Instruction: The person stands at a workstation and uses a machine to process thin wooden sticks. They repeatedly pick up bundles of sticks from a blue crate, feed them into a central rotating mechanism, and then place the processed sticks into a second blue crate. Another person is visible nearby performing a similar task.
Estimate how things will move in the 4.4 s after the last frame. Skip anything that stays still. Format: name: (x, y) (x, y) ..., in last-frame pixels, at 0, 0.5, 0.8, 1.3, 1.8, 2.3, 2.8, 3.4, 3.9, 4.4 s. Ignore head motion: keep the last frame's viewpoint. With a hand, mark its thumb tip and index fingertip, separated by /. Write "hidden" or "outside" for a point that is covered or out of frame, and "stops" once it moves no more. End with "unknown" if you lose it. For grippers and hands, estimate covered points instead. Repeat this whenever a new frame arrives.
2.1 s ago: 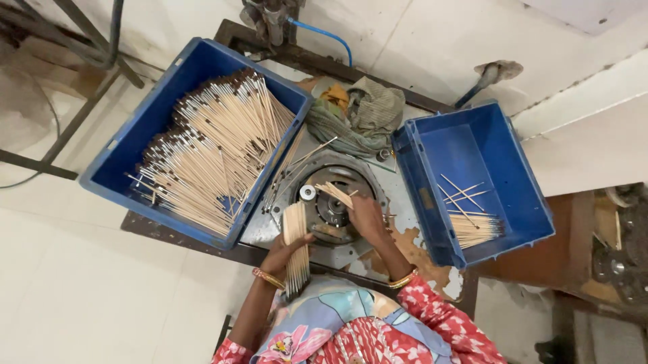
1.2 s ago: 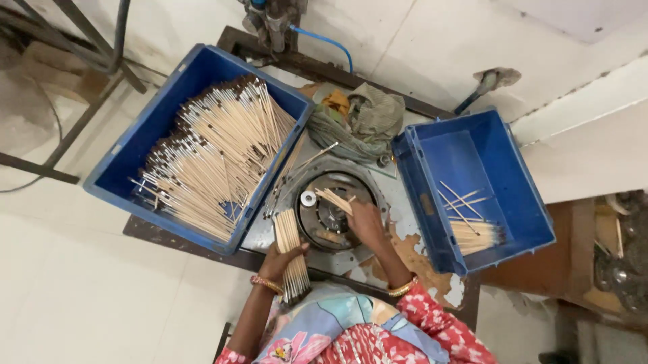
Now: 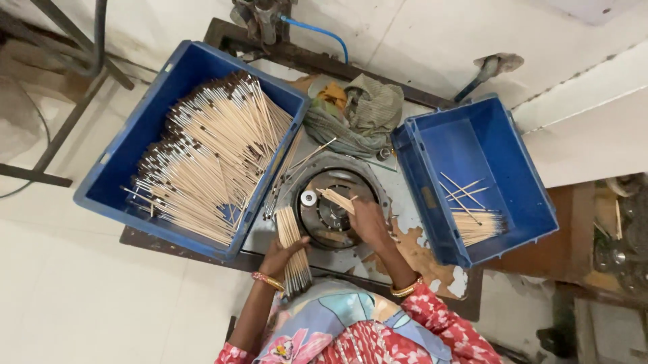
bundle of wooden brush sticks: (293, 251) (304, 246) (298, 249) (300, 248) (291, 251) (306, 241) (292, 250) stops
small bunch of wooden brush sticks: (342, 202) (333, 230) (352, 202) (350, 208) (343, 203) (330, 230) (344, 204) (359, 197) (352, 200) (344, 200)
left hand: (309, 241)/(305, 237) (318, 250)/(314, 240) (311, 242)/(309, 237) (314, 246)/(308, 239) (299, 240)/(303, 236) (320, 254)/(320, 242) (303, 249)/(305, 246) (309, 243)/(307, 239) stops
right hand: (350, 212)/(352, 201) (323, 242)/(336, 238) (361, 213)/(364, 207) (341, 212)/(340, 204) (352, 212)/(351, 198) (322, 245)/(331, 236) (349, 214)/(354, 211) (362, 205)/(364, 199) (348, 204)/(357, 194) (352, 209)/(357, 207)

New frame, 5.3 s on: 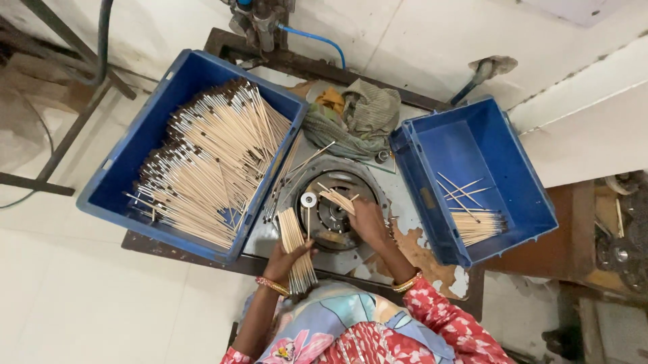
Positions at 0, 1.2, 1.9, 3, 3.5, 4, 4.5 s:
bundle of wooden brush sticks: (295, 250) (293, 257) (296, 268) (291, 269) stops
small bunch of wooden brush sticks: (343, 201) (343, 213) (348, 231) (346, 239) (339, 241) stops
left hand: (307, 247)/(304, 240) (308, 257)/(305, 249) (312, 274)/(306, 260) (310, 276)/(304, 263) (314, 276)/(309, 264) (312, 282)/(307, 264) (315, 286)/(310, 258)
right hand: (349, 210)/(352, 203) (350, 224)/(352, 207) (330, 236)/(330, 233) (332, 239)/(331, 232) (325, 238)/(325, 236) (325, 238)/(321, 235) (323, 244)/(319, 234)

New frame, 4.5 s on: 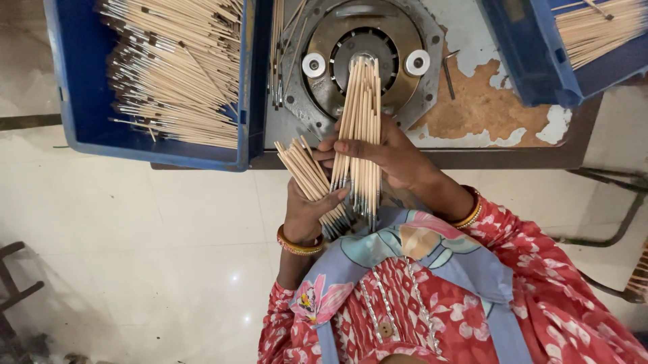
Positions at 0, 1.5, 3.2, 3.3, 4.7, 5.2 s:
bundle of wooden brush sticks: (313, 185) (273, 172) (204, 118) (191, 116) hidden hidden
small bunch of wooden brush sticks: (360, 133) (431, 156) (561, 80) (559, 84) (605, 90) (635, 119)
thick bundle of wooden brush sticks: hidden hidden hidden hidden (167, 156) (159, 143)
left hand: (347, 194)/(335, 160) (287, 164)/(277, 155) (201, 98)/(197, 78) (199, 98)/(195, 85) (190, 146)/(171, 140) (130, 127)/(138, 116)
right hand: (342, 147)/(336, 130) (371, 160)/(368, 158) (615, 45)/(610, 42) (616, 51)/(609, 47) (577, 99)/(574, 92) (577, 84)/(580, 76)

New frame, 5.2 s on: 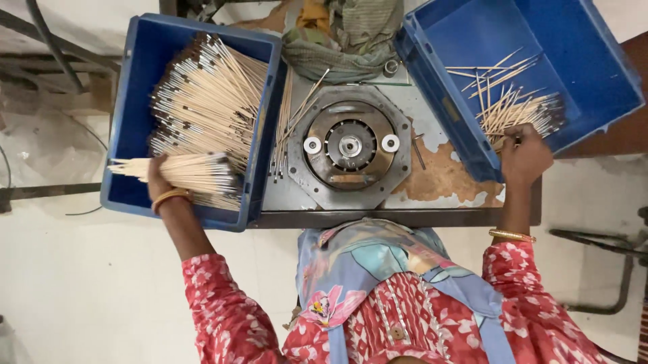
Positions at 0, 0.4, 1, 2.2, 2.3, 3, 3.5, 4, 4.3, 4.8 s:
thick bundle of wooden brush sticks: (180, 172) (328, 217) (346, 229) (331, 224) (333, 221) (329, 222) (332, 217) (331, 215) (333, 215) (326, 217)
small bunch of wooden brush sticks: hidden hidden hidden (380, 140) (391, 125) (376, 133) (411, 131) (388, 127) (366, 169) (374, 136)
left hand: (161, 155)/(168, 149) (332, 200)/(331, 184) (348, 211)/(342, 185) (338, 206)/(332, 193) (344, 206)/(335, 190) (339, 204)/(331, 189) (345, 200)/(337, 183) (346, 198)/(338, 186) (349, 200)/(343, 182) (337, 200)/(329, 186)
right hand: (511, 138)/(512, 132) (385, 125)/(383, 115) (321, 202)/(314, 197) (370, 146)/(368, 140) (372, 140)/(369, 143) (379, 140)/(382, 139) (393, 147)/(383, 138) (376, 139)/(376, 140) (372, 177)/(371, 171) (384, 144)/(382, 138)

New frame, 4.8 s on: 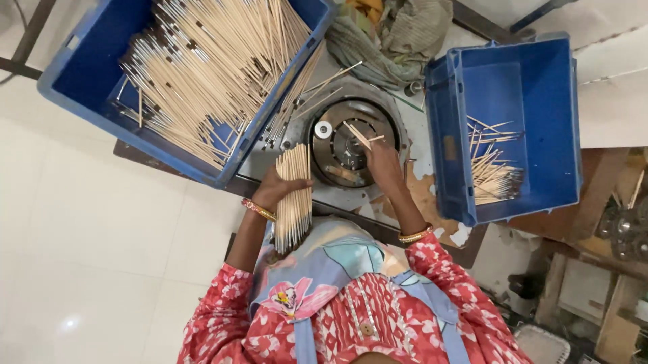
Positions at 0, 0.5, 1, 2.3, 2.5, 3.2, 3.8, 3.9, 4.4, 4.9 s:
thick bundle of wooden brush sticks: (293, 198) (305, 196) (298, 195) (304, 198) (301, 200) (299, 199) (306, 193) (305, 192) (309, 192) (303, 203)
small bunch of wooden brush sticks: (361, 139) (404, 145) (378, 133) (365, 129) (360, 133) (357, 130) (383, 138) (369, 124) (357, 145) (359, 136)
left hand: (311, 185)/(305, 169) (325, 189)/(323, 167) (317, 184)/(313, 164) (319, 179)/(314, 168) (316, 186)/(312, 170) (315, 181)/(312, 166) (327, 184)/(326, 164) (325, 179)/(322, 163) (329, 184)/(327, 163) (317, 186)/(314, 169)
right hand: (368, 149)/(368, 142) (385, 157)/(377, 142) (365, 142)/(363, 137) (374, 144)/(376, 142) (367, 144)/(368, 134) (370, 143)/(370, 133) (370, 152)/(371, 147) (383, 138)/(382, 137) (353, 160)/(354, 149) (370, 146)/(370, 145)

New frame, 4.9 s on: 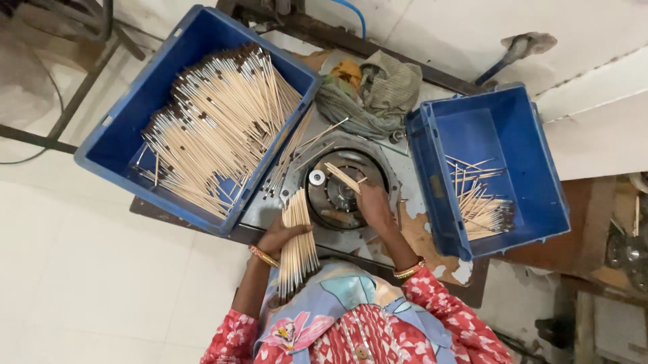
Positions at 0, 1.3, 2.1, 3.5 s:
thick bundle of wooden brush sticks: (297, 243) (304, 228) (308, 224) (303, 233)
small bunch of wooden brush sticks: (345, 179) (337, 194) (328, 204) (348, 177)
left hand: (309, 226)/(306, 211) (321, 224)/(319, 207) (324, 223)/(322, 203) (314, 220)/(311, 210)
right hand: (356, 187)/(356, 186) (343, 206)/(349, 195) (337, 214)/(338, 199) (356, 187)/(356, 175)

